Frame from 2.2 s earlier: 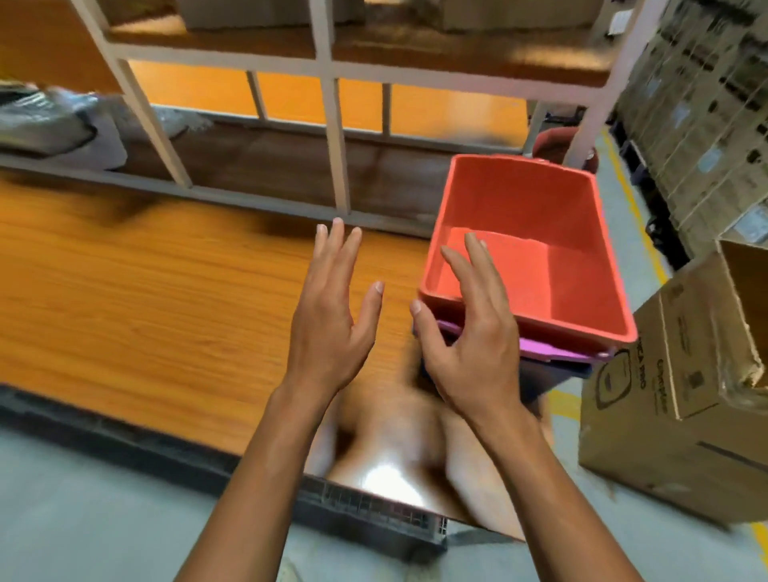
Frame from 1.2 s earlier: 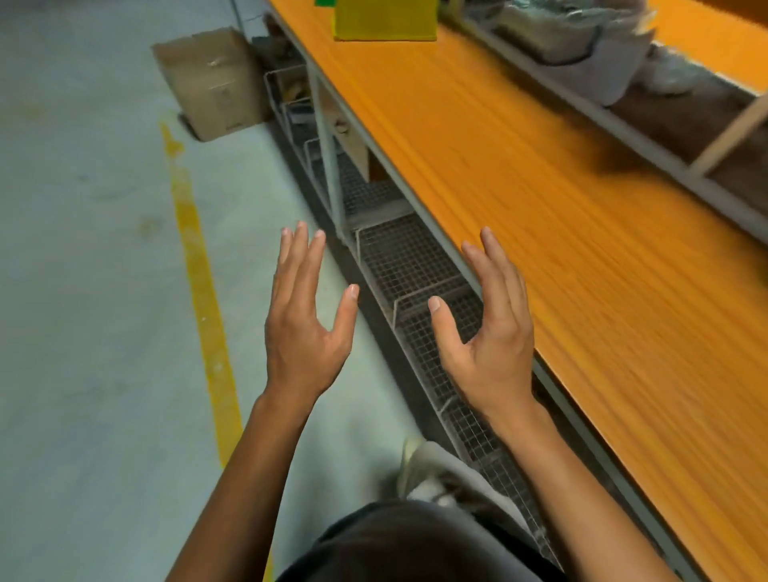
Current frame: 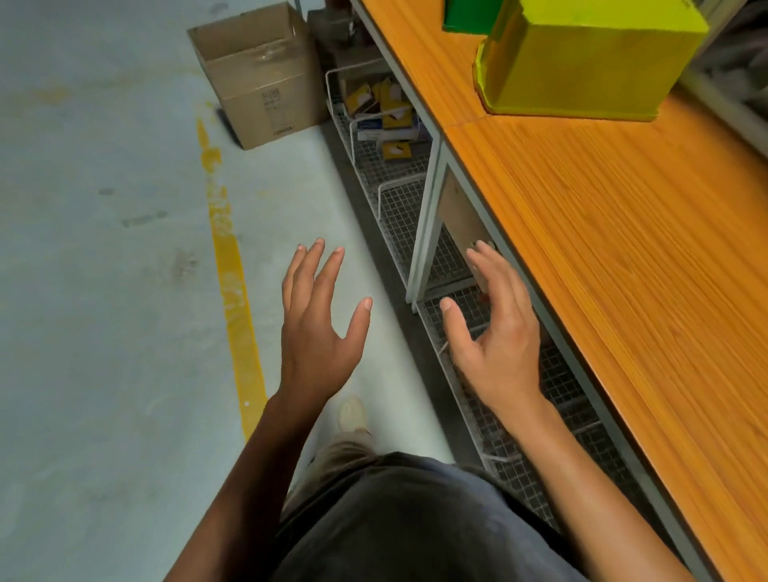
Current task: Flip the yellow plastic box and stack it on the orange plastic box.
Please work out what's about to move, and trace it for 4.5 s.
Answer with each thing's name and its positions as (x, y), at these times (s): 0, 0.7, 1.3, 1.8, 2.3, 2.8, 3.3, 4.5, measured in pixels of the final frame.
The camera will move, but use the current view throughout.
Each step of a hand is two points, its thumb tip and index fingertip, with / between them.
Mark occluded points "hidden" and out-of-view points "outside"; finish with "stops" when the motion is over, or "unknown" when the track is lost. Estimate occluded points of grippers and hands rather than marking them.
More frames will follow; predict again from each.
yellow plastic box: (588, 58) (588, 58) (588, 58) (566, 48) (578, 55) (602, 40) (624, 58) (573, 66)
left hand: (362, 294)/(337, 250) (418, 58)/(412, 24) outside outside outside outside outside outside
right hand: (447, 297)/(469, 253) (470, 86)/(497, 61) (556, 12)/(589, 1) (578, 21)/(633, 30) outside/(638, 5) outside/(692, 2) outside (616, 56)/(639, 57)

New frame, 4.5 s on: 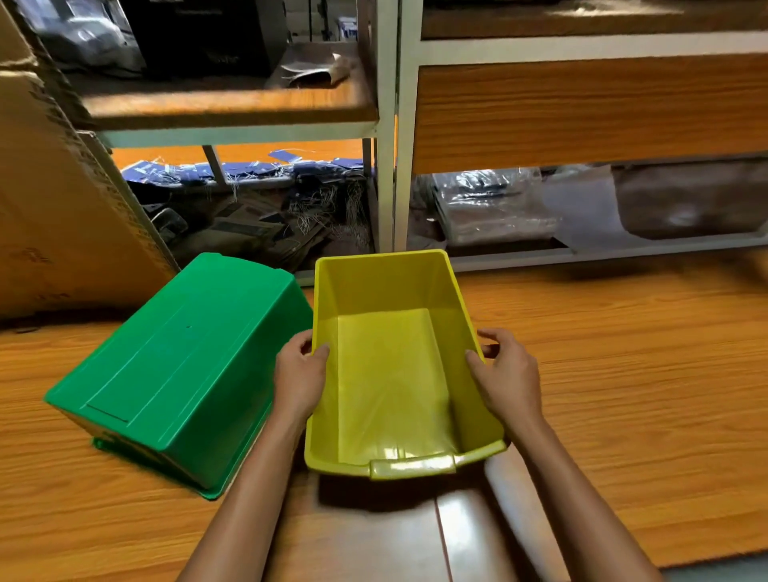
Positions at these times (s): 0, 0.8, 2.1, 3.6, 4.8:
yellow plastic box: (396, 366) (687, 399) outside outside outside
left hand: (325, 341)/(329, 329) (607, 368)/(608, 341) outside outside outside
right hand: (468, 353)/(475, 334) outside outside outside outside

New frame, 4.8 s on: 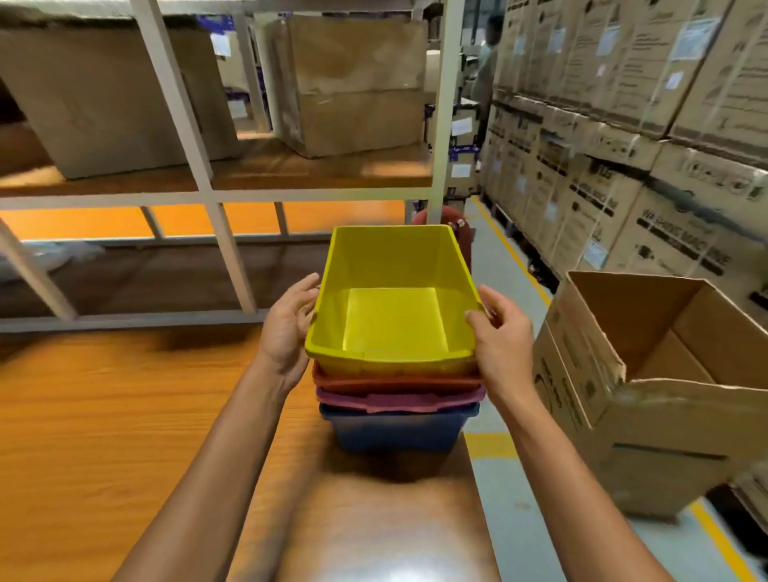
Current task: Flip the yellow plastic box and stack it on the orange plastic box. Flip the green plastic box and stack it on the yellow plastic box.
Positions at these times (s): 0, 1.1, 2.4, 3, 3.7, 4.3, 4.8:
yellow plastic box: (394, 302) (342, 339) hidden hidden hidden hidden hidden
left hand: (314, 292)/(321, 279) (137, 511)/(127, 470) outside outside outside outside outside
right hand: (469, 310)/(469, 286) (224, 499)/(239, 450) outside outside outside outside outside

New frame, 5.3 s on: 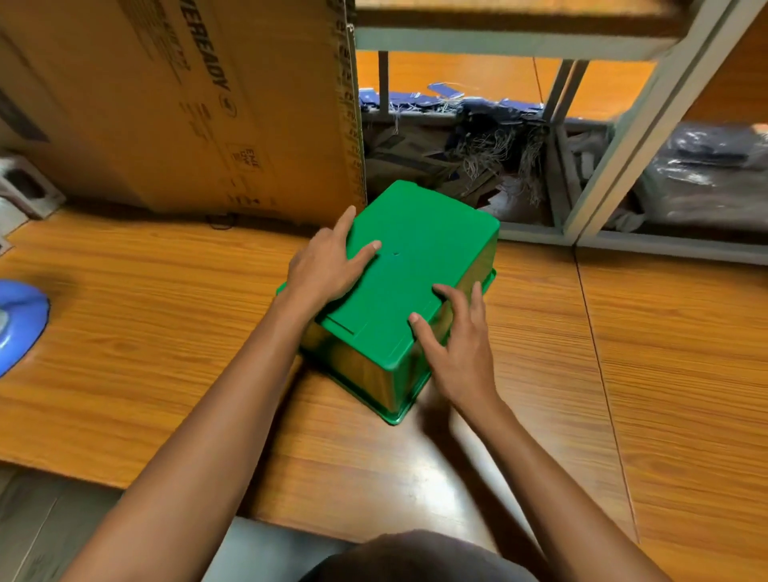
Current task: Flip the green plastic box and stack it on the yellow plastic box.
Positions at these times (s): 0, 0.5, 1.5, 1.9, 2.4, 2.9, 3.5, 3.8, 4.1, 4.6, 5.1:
green plastic box: (396, 294) (425, 306) (439, 301) (400, 304) (379, 310) (442, 312) outside outside outside hidden hidden
left hand: (377, 241)/(351, 206) (398, 251)/(365, 231) (424, 247)/(391, 222) (392, 238)/(374, 211) (300, 307)/(309, 269) (375, 315)/(376, 257) outside outside outside unknown
right hand: (412, 317)/(433, 288) (452, 290)/(487, 257) (460, 249)/(462, 228) (402, 256)/(400, 222) (437, 310)/(457, 254) (514, 330)/(520, 315) outside unknown

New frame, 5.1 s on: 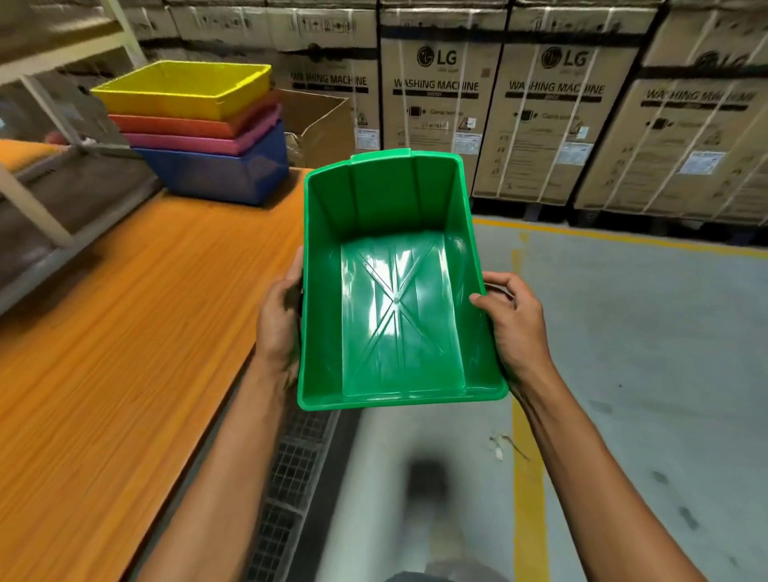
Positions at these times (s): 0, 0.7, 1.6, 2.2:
green plastic box: (396, 282) (361, 102) outside (206, 56)
left hand: (298, 281)/(313, 256) (319, 115)/(289, 96) outside (178, 57)/(176, 62)
right hand: (473, 297)/(475, 281) (416, 105)/(414, 92) outside (229, 40)/(211, 35)

